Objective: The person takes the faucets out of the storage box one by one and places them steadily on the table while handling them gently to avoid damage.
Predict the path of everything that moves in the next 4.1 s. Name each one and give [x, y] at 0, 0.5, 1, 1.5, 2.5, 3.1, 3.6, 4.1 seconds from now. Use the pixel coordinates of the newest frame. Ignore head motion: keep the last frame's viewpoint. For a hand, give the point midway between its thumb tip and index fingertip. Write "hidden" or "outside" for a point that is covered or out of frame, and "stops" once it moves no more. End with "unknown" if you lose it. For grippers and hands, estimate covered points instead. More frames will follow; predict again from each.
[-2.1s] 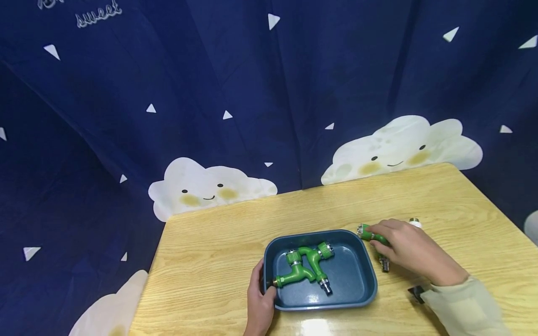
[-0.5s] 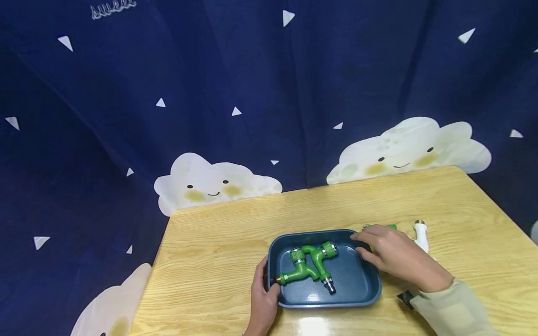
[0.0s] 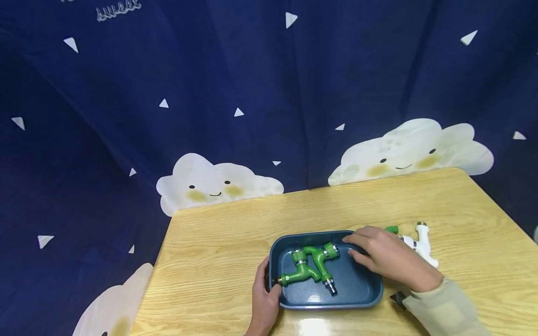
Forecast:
right hand: [348, 247] [343, 247] [341, 248] [338, 244] [322, 247] [316, 253] [315, 257] [317, 260]

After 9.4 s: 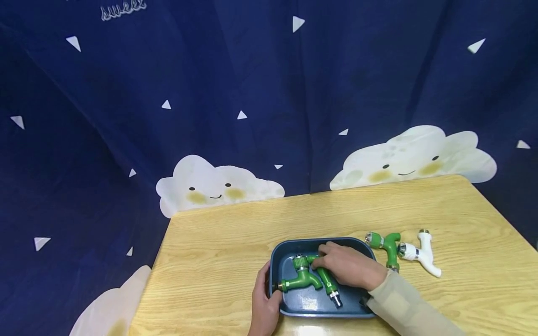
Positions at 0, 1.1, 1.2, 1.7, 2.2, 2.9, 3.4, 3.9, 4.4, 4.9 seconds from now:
green faucet with silver nozzle: [321, 271] [321, 269] [321, 269] [320, 268] [321, 267] [322, 266] [326, 262] [332, 262] [339, 261] [342, 261]
right hand: [320, 269] [320, 266] [320, 266] [320, 266] [322, 265] [323, 263] [328, 261] [333, 260] [340, 259] [343, 259]

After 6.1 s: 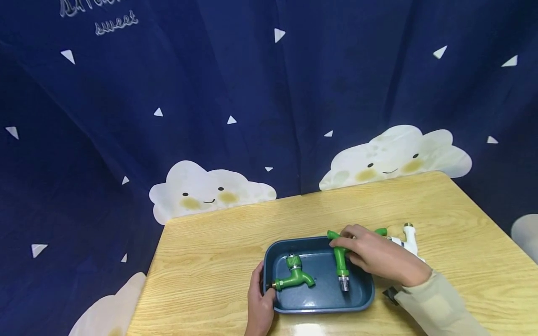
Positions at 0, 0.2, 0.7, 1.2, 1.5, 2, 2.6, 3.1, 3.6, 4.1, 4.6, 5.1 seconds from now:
green faucet with silver nozzle: [339, 251] [341, 251] [345, 248] [349, 248] [353, 246] [357, 245] [366, 242] [369, 239] [375, 238] [382, 237] [389, 238] [394, 235]
right hand: [340, 251] [342, 250] [346, 248] [351, 247] [354, 245] [358, 243] [367, 241] [370, 239] [376, 237] [382, 237] [389, 237] [394, 238]

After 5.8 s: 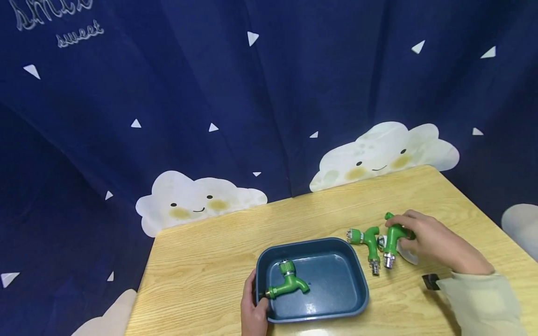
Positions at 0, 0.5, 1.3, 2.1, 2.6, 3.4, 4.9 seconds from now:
green faucet with silver nozzle: [393, 232] [399, 230] [407, 229] [413, 228] [414, 228] [416, 228] [417, 232]
right hand: [394, 234] [399, 233] [407, 231] [412, 229] [414, 230] stops

